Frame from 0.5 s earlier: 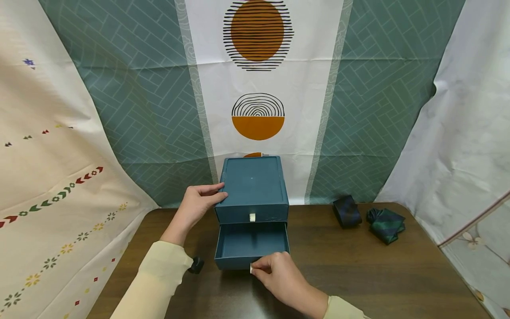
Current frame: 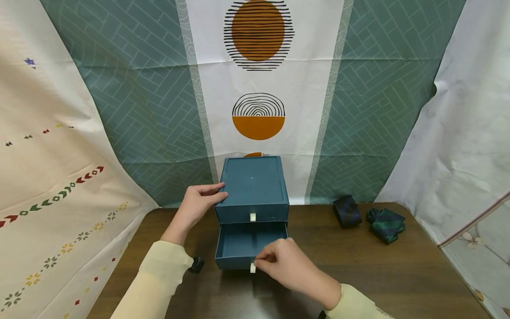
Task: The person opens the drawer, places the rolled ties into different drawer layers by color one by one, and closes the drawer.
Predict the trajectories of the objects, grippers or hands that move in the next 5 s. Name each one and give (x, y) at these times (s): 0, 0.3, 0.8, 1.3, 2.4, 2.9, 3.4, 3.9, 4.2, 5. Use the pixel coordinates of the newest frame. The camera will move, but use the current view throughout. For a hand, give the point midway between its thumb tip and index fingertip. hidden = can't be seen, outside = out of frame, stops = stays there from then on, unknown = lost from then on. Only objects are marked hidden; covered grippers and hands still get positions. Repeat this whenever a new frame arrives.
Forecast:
rolled navy and brown tie: (347, 211) (347, 211) (347, 211) (342, 210) (336, 224) (334, 227) (328, 203) (321, 178) (320, 168) (279, 188)
right hand: (252, 263) (281, 207) (341, 189) (347, 202) (338, 223) (335, 222) (329, 201) (324, 177) (322, 168) (280, 191)

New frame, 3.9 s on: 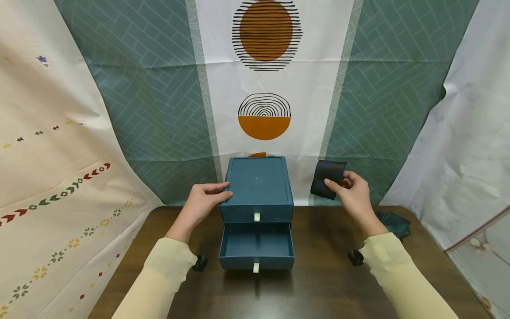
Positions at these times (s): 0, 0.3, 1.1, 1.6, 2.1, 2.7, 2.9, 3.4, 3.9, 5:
rolled navy and brown tie: (328, 179) (328, 169) (287, 188) (267, 215) (258, 229) (255, 234) (255, 236) (256, 237) (254, 240) (256, 243)
right hand: (329, 178) (327, 169) (286, 191) (263, 217) (257, 231) (256, 236) (255, 237) (256, 238) (256, 242) (257, 247)

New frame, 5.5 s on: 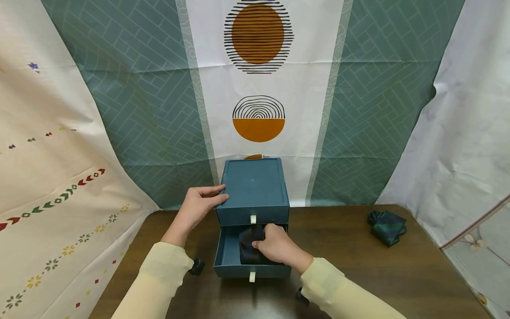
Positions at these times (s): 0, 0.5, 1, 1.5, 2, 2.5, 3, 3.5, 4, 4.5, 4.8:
teal plastic drawer with cream pull tab: (252, 269) (252, 269) (252, 269) (252, 269) (252, 269) (252, 269) (252, 269) (250, 267) (250, 265) (251, 261) (252, 257)
right hand: (255, 246) (255, 242) (256, 242) (258, 236) (254, 251) (251, 274) (246, 287) (245, 284) (246, 279) (247, 273) (248, 269)

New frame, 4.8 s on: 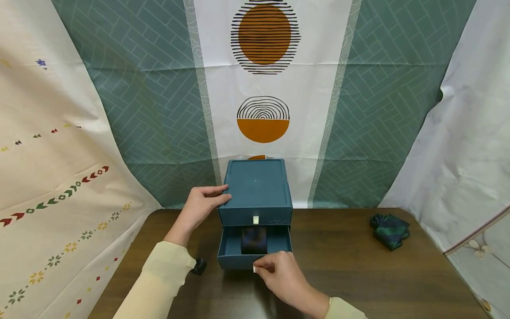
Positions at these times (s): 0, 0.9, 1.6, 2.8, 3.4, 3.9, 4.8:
teal plastic drawer with cream pull tab: (255, 258) (255, 247) (255, 240) (256, 232) stops
right hand: (250, 270) (253, 256) (253, 247) (255, 237) (255, 241) (259, 251) (253, 250)

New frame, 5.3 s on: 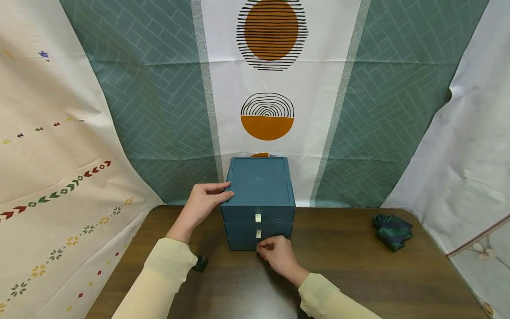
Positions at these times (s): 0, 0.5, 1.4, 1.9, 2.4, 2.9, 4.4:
teal plastic drawer with cream pull tab: (257, 245) (258, 245) (257, 247) (258, 249) (257, 252) (257, 255) (257, 269)
right hand: (255, 249) (255, 249) (255, 253) (255, 255) (254, 259) (254, 262) (253, 279)

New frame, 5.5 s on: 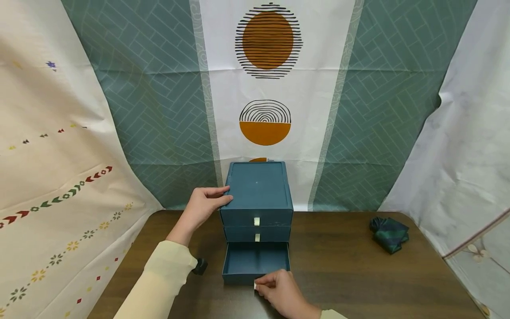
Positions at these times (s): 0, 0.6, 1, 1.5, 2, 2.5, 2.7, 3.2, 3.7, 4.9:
rolled green plaid tie: (390, 234) (390, 234) (390, 234) (390, 234) (390, 234) (382, 232) (380, 231) (360, 232) (346, 227) (326, 195)
right hand: (252, 287) (256, 286) (275, 243) (354, 192) unknown

